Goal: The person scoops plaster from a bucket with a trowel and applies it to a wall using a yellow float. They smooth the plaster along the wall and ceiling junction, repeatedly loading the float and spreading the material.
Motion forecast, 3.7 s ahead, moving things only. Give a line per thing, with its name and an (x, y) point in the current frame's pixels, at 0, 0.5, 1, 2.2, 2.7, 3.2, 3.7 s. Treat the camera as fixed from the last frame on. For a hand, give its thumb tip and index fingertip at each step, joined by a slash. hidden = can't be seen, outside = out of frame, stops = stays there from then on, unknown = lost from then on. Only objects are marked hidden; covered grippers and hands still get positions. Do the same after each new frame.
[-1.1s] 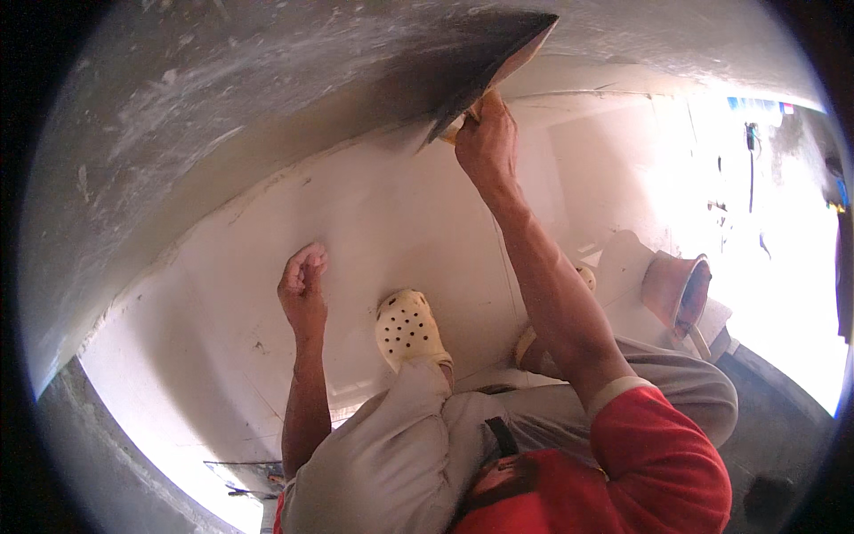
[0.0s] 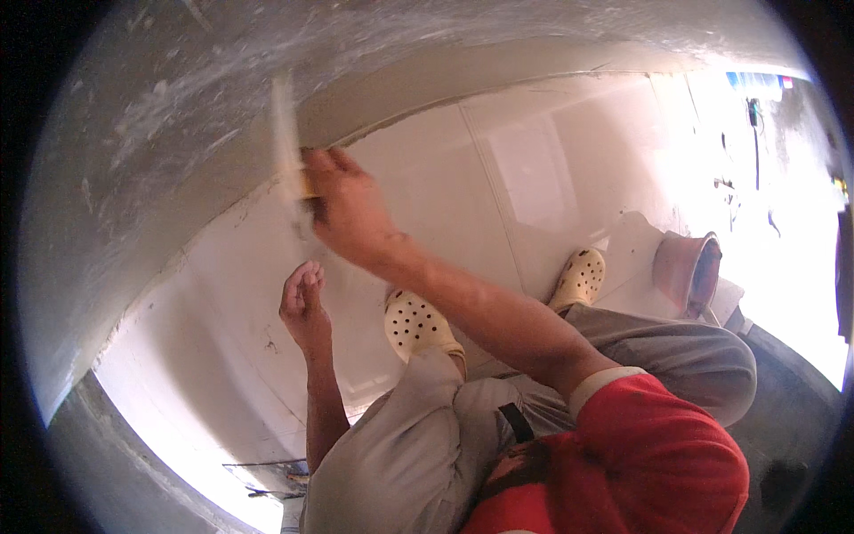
plastering float with yellow handle: (291, 160) (654, 101) (660, 75) (621, 75) (676, 89) (668, 76) (644, 70)
left hand: (309, 274)/(309, 264) (338, 252)/(338, 242) (340, 251)/(338, 244) (321, 257)/(323, 249) (326, 257)/(327, 249) stops
right hand: (320, 196)/(312, 165) (636, 93)/(634, 96) (647, 73)/(648, 79) (606, 81)/(608, 76) (663, 84)/(662, 83) (653, 73)/(656, 76) (631, 71)/(634, 79)

